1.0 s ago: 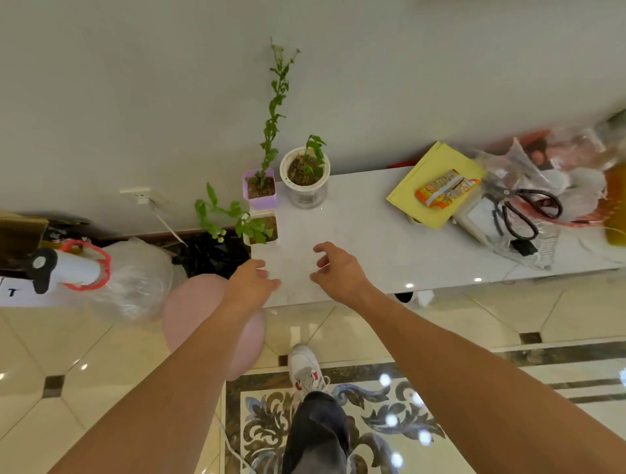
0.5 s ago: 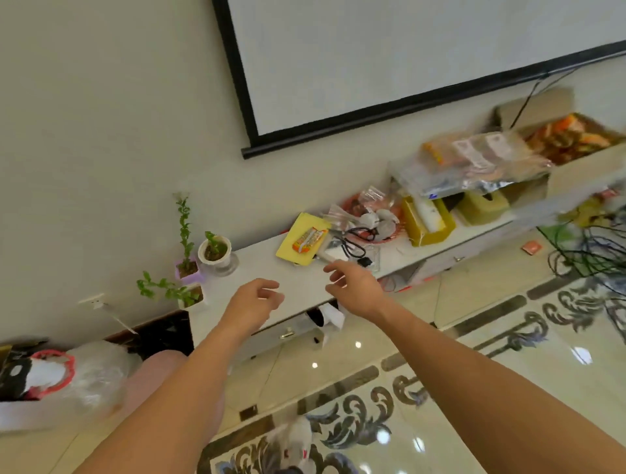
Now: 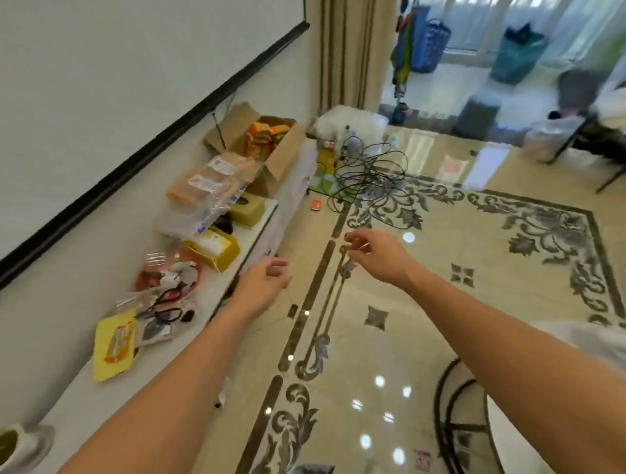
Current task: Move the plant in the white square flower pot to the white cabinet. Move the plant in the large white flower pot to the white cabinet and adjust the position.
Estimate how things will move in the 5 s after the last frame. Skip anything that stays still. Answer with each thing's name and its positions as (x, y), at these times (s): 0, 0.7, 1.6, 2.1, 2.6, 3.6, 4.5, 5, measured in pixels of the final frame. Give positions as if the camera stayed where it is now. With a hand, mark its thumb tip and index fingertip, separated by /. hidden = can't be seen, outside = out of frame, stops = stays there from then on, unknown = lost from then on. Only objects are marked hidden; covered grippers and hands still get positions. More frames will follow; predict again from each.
large white ribbed flower pot with plant: hidden outside outside outside outside (292, 347) (90, 444) (66, 455)
left hand: (291, 274)/(289, 263) (575, 411)/(579, 398) outside unknown
right hand: (350, 252)/(345, 242) outside outside unknown

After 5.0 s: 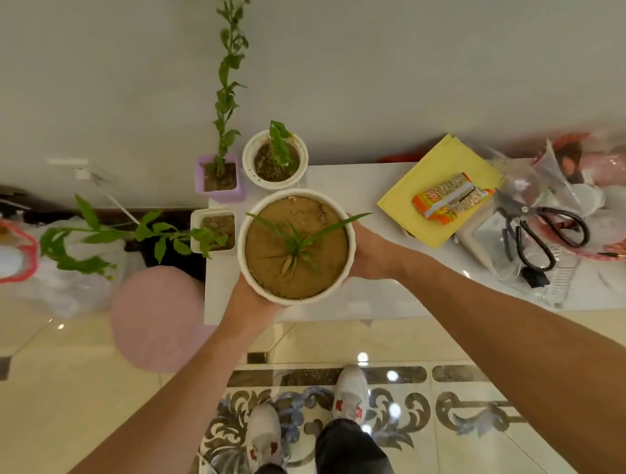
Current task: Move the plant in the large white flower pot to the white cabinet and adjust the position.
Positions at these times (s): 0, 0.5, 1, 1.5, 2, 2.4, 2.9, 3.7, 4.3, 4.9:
large white ribbed flower pot with plant: (296, 247) (292, 244) (295, 241) (302, 234) (294, 236) (295, 233) (296, 250) (297, 250) (299, 247) (300, 240)
small white square flower pot with plant: (214, 233) (214, 233) (214, 233) (214, 233) (214, 233) (214, 233) (214, 233) (217, 236) (222, 230) (223, 246)
left hand: (298, 285)/(290, 261) (296, 299)/(271, 267) (296, 301)/(275, 254) (301, 292)/(258, 250) (304, 299)/(266, 254) (306, 290)/(266, 253) (307, 298)/(267, 252) (241, 263)/(212, 258) (243, 243)/(185, 226) (192, 242)/(164, 217)
right hand: (329, 289)/(318, 232) (306, 297)/(311, 227) (308, 293)/(316, 230) (317, 282)/(323, 240) (308, 287)/(318, 236) (313, 280)/(323, 224) (304, 305)/(320, 249) (301, 294)/(326, 246) (301, 295)/(327, 242) (355, 220)/(353, 200)

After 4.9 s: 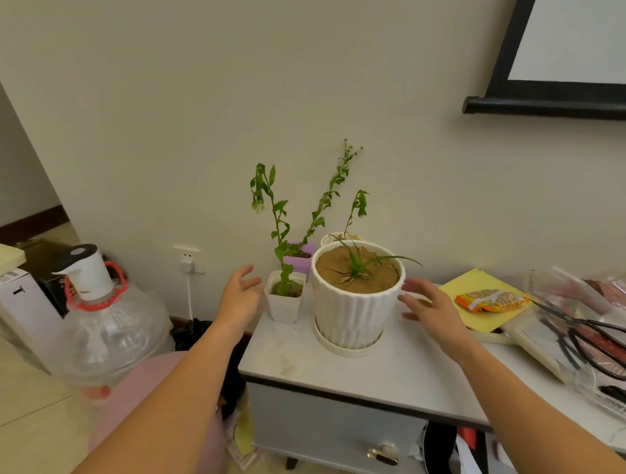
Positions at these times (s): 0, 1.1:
left hand: (263, 285)/(252, 264) (290, 253)/(285, 246)
right hand: (404, 294)/(402, 280) (369, 252)/(372, 259)

